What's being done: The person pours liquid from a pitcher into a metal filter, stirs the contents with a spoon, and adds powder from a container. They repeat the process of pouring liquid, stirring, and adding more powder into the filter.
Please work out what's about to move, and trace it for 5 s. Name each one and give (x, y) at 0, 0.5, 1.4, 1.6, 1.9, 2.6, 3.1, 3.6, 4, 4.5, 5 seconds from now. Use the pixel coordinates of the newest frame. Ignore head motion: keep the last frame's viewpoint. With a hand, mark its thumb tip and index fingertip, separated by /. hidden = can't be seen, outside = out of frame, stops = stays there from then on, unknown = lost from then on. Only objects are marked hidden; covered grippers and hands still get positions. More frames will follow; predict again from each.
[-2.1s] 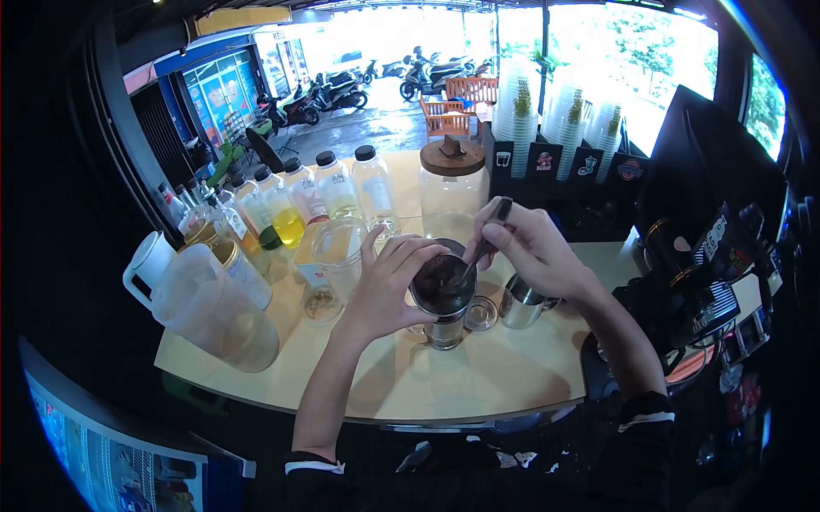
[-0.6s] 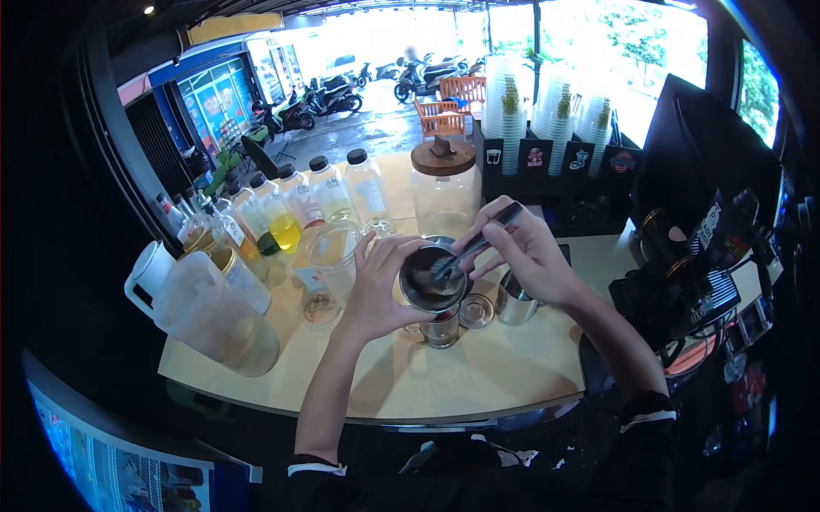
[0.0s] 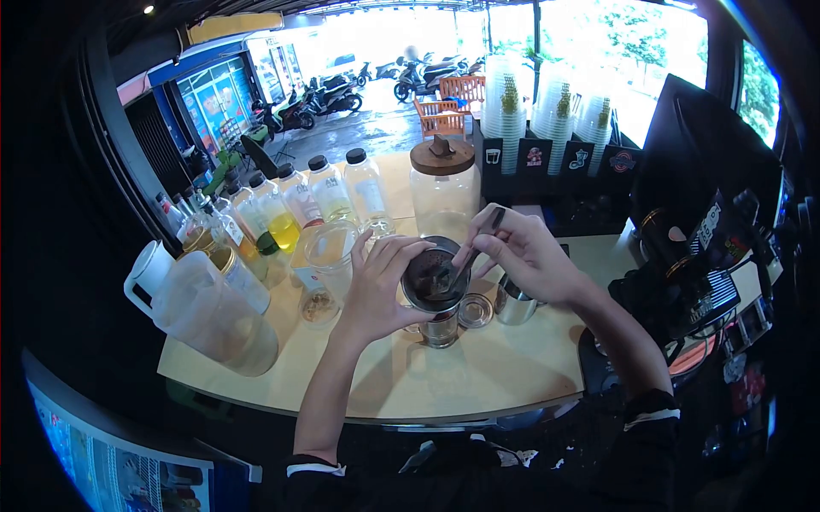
metal spoon: (470, 256) (466, 256) (432, 252) (440, 253) (482, 241) (505, 312) (486, 330) stops
small steel pitcher: (515, 302) (515, 302) (515, 302) (515, 302) (515, 302) (515, 302) (515, 302) (515, 302) (521, 298) (521, 261) (477, 221)
left hand: (437, 310)/(429, 243) (437, 309)/(429, 244) (439, 307)/(432, 252) (435, 309)/(430, 248) (434, 305)/(420, 239) (438, 298)/(416, 236) (439, 297)/(409, 241) (438, 298)/(409, 244) (436, 301)/(413, 245) (444, 304)/(416, 248) (441, 303)/(417, 250)
right hand: (479, 229)/(470, 232) (470, 237)/(466, 241) (429, 237)/(440, 239) (436, 239)/(443, 243) (499, 202)/(491, 196) (513, 310)/(513, 299) (505, 365)/(494, 356) (514, 348)/(514, 331) (547, 292)/(548, 291) (546, 242)/(546, 248) (487, 201)/(501, 195)

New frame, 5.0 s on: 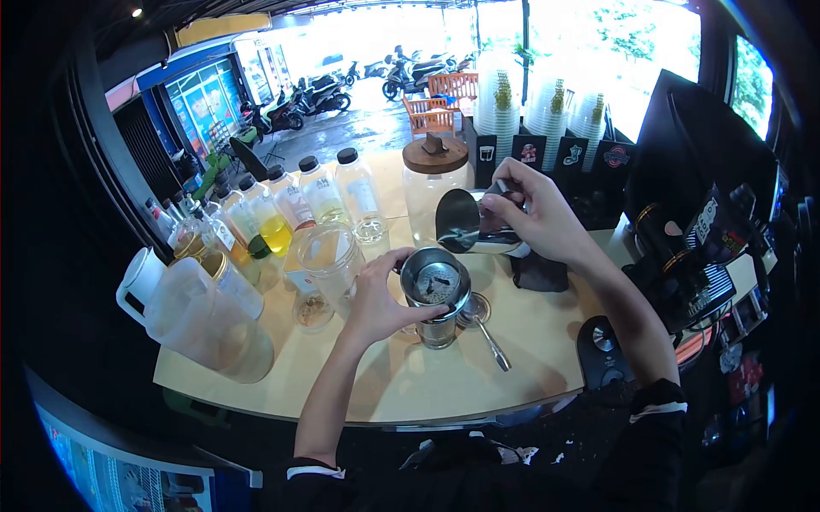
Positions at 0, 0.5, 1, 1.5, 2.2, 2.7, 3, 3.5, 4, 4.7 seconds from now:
small steel pitcher: (477, 221) (444, 222) (435, 222) (434, 225) (457, 222) (462, 223) (465, 226) (470, 229) (468, 233) (444, 248)
right hand: (485, 200)/(499, 193) (452, 203)/(471, 190) (441, 205)/(462, 191) (440, 209)/(463, 195) (462, 206)/(473, 189) (465, 205)/(479, 191) (467, 209)/(480, 192) (472, 213)/(484, 195) (471, 214)/(490, 199) (448, 232)/(463, 213)

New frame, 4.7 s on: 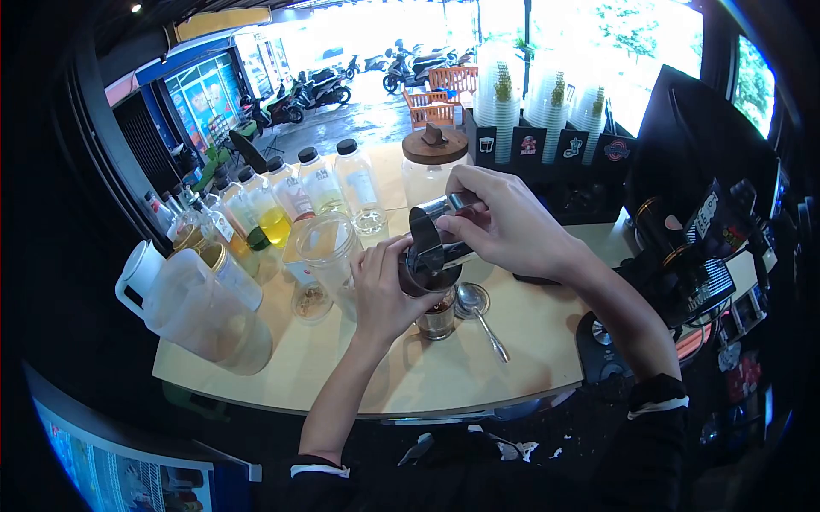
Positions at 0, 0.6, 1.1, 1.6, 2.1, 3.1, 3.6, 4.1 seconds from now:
metal drip filter cup: (427, 271) (425, 264) (423, 264) (421, 266) (416, 268) (423, 275) (431, 283) (431, 289)
small steel pitcher: (442, 233) (462, 223) (472, 227) (477, 227) (514, 255) (516, 281) (513, 280) (506, 284)
left hand: (439, 288)/(411, 237) (438, 285)/(409, 235) (430, 291)/(408, 237) (434, 288)/(405, 239) (431, 287)/(397, 240) (431, 295)/(408, 244) (432, 303)/(420, 248) (373, 293)/(339, 244)
right hand: (447, 220)/(462, 201) (463, 212)/(482, 193) (474, 215)/(494, 199) (487, 210)/(503, 202) (529, 229)/(540, 234) (542, 271)/(543, 279) (540, 271)/(542, 269) (526, 250)/(538, 228)

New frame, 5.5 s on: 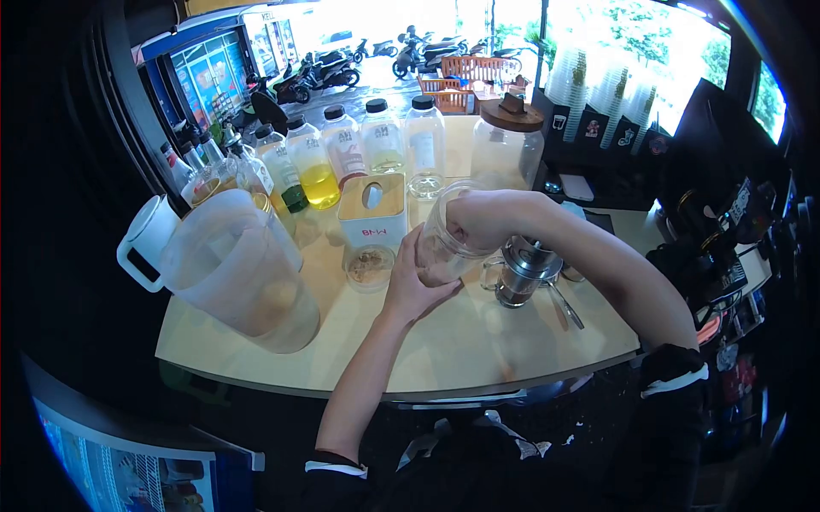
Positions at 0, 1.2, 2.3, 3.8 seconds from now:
clear plastic powder container: (448, 239) (452, 236) (430, 240) (432, 234)
clear plastic spoon: hidden (486, 211) (566, 215) (568, 199)
right hand: (466, 247)/(468, 243) (536, 201)/(528, 206) (605, 222)/(606, 217) (614, 208)/(612, 200)

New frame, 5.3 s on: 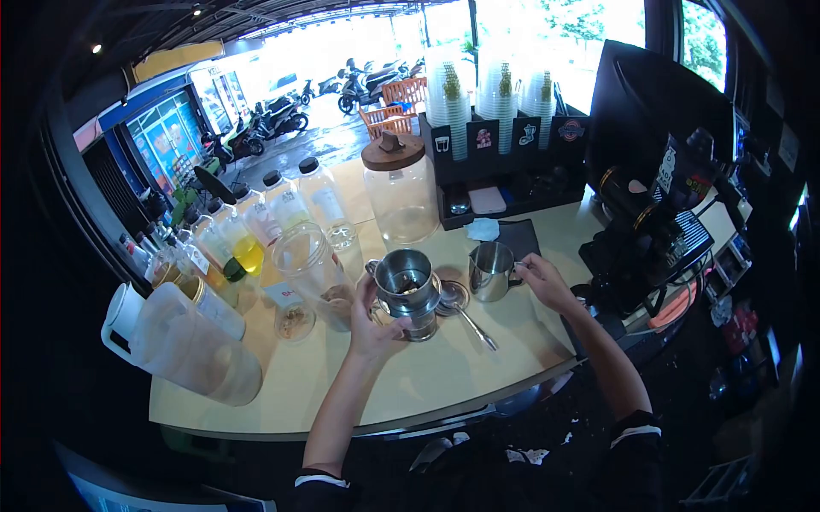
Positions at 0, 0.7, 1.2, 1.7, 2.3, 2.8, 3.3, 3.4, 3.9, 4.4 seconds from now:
small steel pitcher: (491, 271) (453, 225) (425, 220) (412, 225) (410, 227) (408, 223) stops
right hand: (516, 267)/(516, 271) (467, 193)/(479, 193) (427, 200)/(441, 187) (417, 207)/(431, 190) (416, 208)/(428, 196) (416, 206)/(428, 187) (414, 206)/(425, 187) (416, 207)/(426, 188) (415, 204)/(425, 187) (421, 209)/(435, 193)

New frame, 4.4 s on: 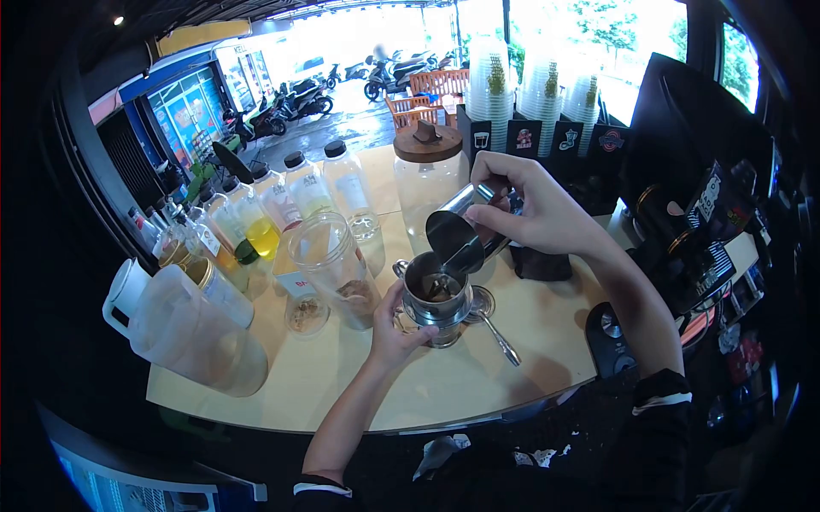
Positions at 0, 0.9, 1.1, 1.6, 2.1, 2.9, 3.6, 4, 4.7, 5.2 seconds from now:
metal spoon: (495, 330) (495, 330) (495, 330) (495, 330) (495, 329) (479, 274) (446, 289) (452, 295) (448, 281) (449, 278)
small steel pitcher: (466, 232) (476, 223) (518, 239) (537, 285) (525, 277) stops
right hand: (470, 213)/(486, 196) (479, 195)/(497, 184) (523, 207)/(534, 208) (560, 265)/(562, 272) (514, 341)/(499, 324) (499, 269)/(493, 263) (473, 319)/(460, 303) (479, 325)/(461, 304) (475, 313)/(460, 292) (471, 306)/(462, 289)

